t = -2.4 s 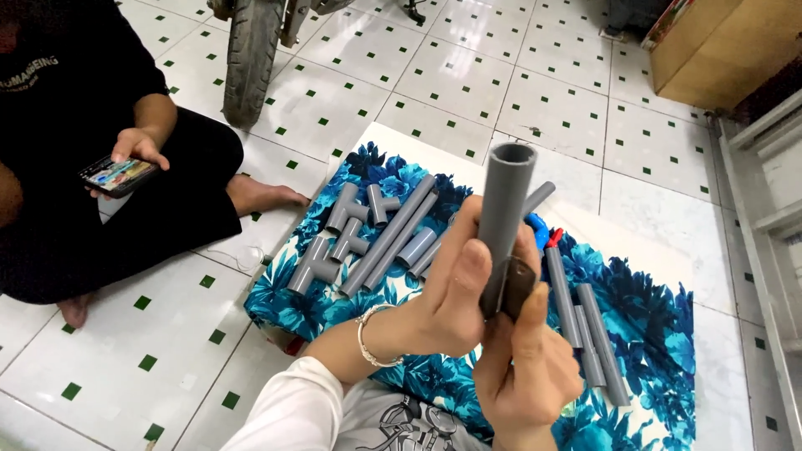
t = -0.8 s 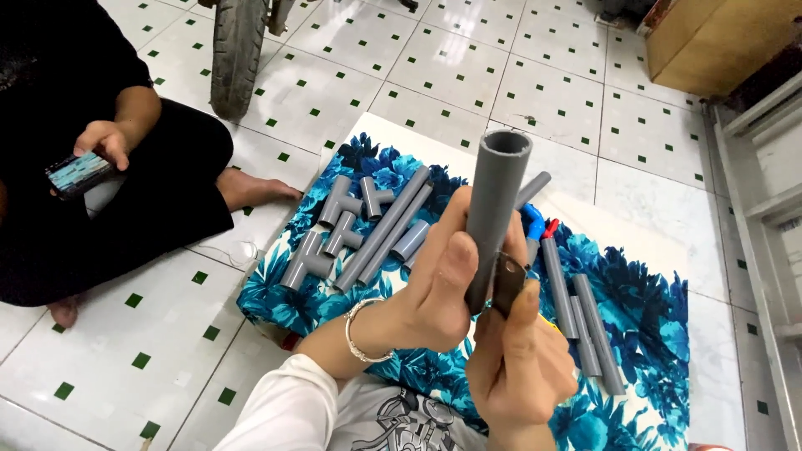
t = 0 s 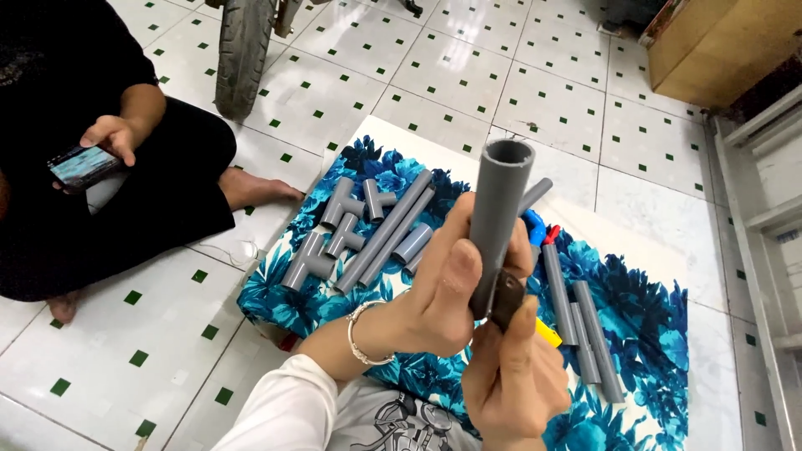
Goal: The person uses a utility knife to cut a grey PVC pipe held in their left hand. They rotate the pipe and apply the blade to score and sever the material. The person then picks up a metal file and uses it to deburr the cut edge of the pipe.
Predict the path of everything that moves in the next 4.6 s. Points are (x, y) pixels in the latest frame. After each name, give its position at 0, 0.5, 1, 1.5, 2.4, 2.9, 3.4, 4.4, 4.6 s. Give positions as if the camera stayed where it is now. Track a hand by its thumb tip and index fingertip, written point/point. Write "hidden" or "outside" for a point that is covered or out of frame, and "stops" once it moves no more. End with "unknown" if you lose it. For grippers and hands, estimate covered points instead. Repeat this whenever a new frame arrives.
grey PVC pipe: (495, 222) (487, 224) (485, 222) (481, 224) (486, 226) (497, 230) (485, 228) (510, 226) (523, 229)
long metal file: (506, 299) (504, 295) (500, 299) (499, 304) (506, 297) (510, 305) (502, 302) (565, 319) (523, 401)
left hand: (472, 254)/(518, 239) (467, 253)/(512, 236) (459, 248)/(508, 233) (451, 251)/(504, 239) (456, 258)/(513, 238) (468, 261)/(518, 244) (457, 261)/(513, 234) (410, 223)/(545, 243) (429, 219)/(565, 229)
right hand: (491, 320)/(527, 292) (489, 317)/(523, 289) (486, 320)/(518, 291) (484, 326)/(514, 296) (490, 317)/(523, 292) (495, 324)/(531, 296) (490, 322)/(523, 295) (567, 303)/(612, 258) (496, 316)/(498, 300)

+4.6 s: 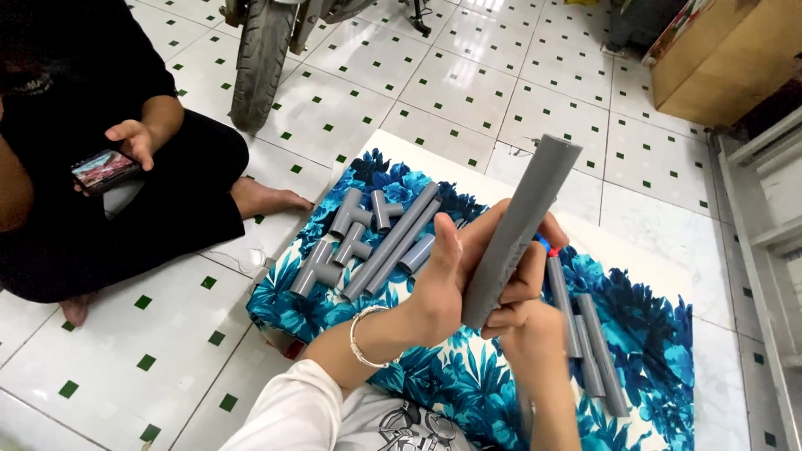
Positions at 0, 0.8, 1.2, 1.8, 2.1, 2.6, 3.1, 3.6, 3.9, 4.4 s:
grey PVC pipe: (520, 232) (514, 216) (504, 219) (548, 210) (559, 223) (556, 207) (560, 206) (563, 208) stops
long metal file: (525, 403) (509, 371) stops
yellow utility knife: (536, 326) (515, 311) (557, 320) (597, 313) (576, 311) (642, 285) (625, 280) (632, 302) (633, 326) (614, 327)
left hand: (430, 222)/(561, 232) (439, 232)/(534, 184) (421, 240)/(523, 144) (538, 309)/(556, 170) (562, 345)/(571, 175) (561, 322)/(565, 159) (559, 322)/(568, 163) (563, 327)/(571, 174) (565, 333)/(573, 177) (566, 336)/(581, 181)
right hand: (497, 320)/(499, 304) (524, 327)/(532, 300) (567, 336)/(569, 321) (566, 322)/(612, 280) (550, 312)/(596, 275) (642, 303)/(626, 281) (628, 286)/(625, 261) (623, 326)/(624, 276) (634, 353)/(624, 275) (619, 350)/(612, 284)

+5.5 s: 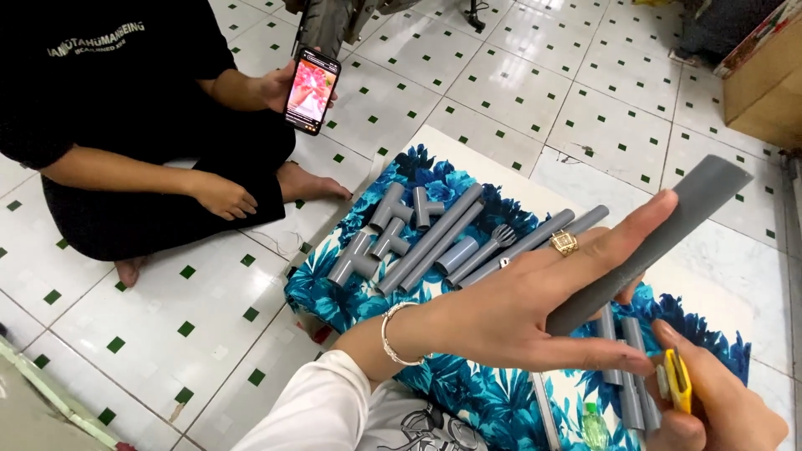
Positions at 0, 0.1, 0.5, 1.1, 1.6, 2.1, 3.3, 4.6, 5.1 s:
grey PVC pipe: (650, 247) (652, 247) (660, 254) (647, 251) (656, 256) (657, 257) (658, 274) (655, 281) (666, 270)
yellow utility knife: (677, 380) (678, 380) (673, 369) (624, 336) (624, 323) (623, 323) (671, 332) (645, 330) (616, 334)
left hand: (630, 376)/(667, 212) (632, 374)/(669, 210) (631, 393)/(680, 217) (639, 363)/(658, 189) (618, 323)/(671, 204) (616, 326)/(675, 222) (639, 363)/(672, 240) (636, 341)/(670, 256) (607, 338)/(674, 238)
right hand: (667, 383)/(659, 334) (665, 393)/(661, 335) (652, 383)/(663, 327) (596, 341)/(636, 309) (606, 323)/(643, 301) (600, 320)/(640, 302) (644, 320)/(708, 313) (624, 324)/(673, 316) (595, 333)/(633, 316)

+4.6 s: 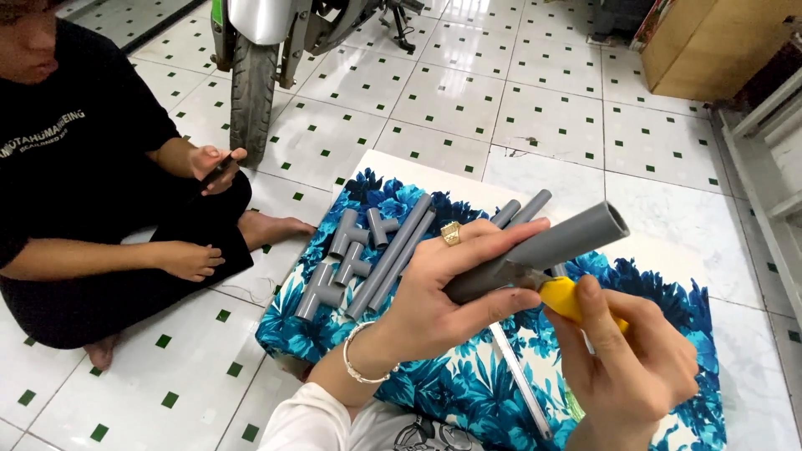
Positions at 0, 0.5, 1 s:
yellow utility knife: (566, 298) (542, 308) (566, 312)
left hand: (535, 311)/(544, 228) (508, 313)/(536, 213) (537, 325)/(550, 242)
right hand: (550, 296)/(583, 280) (526, 311)/(550, 287) (548, 308)/(582, 291)

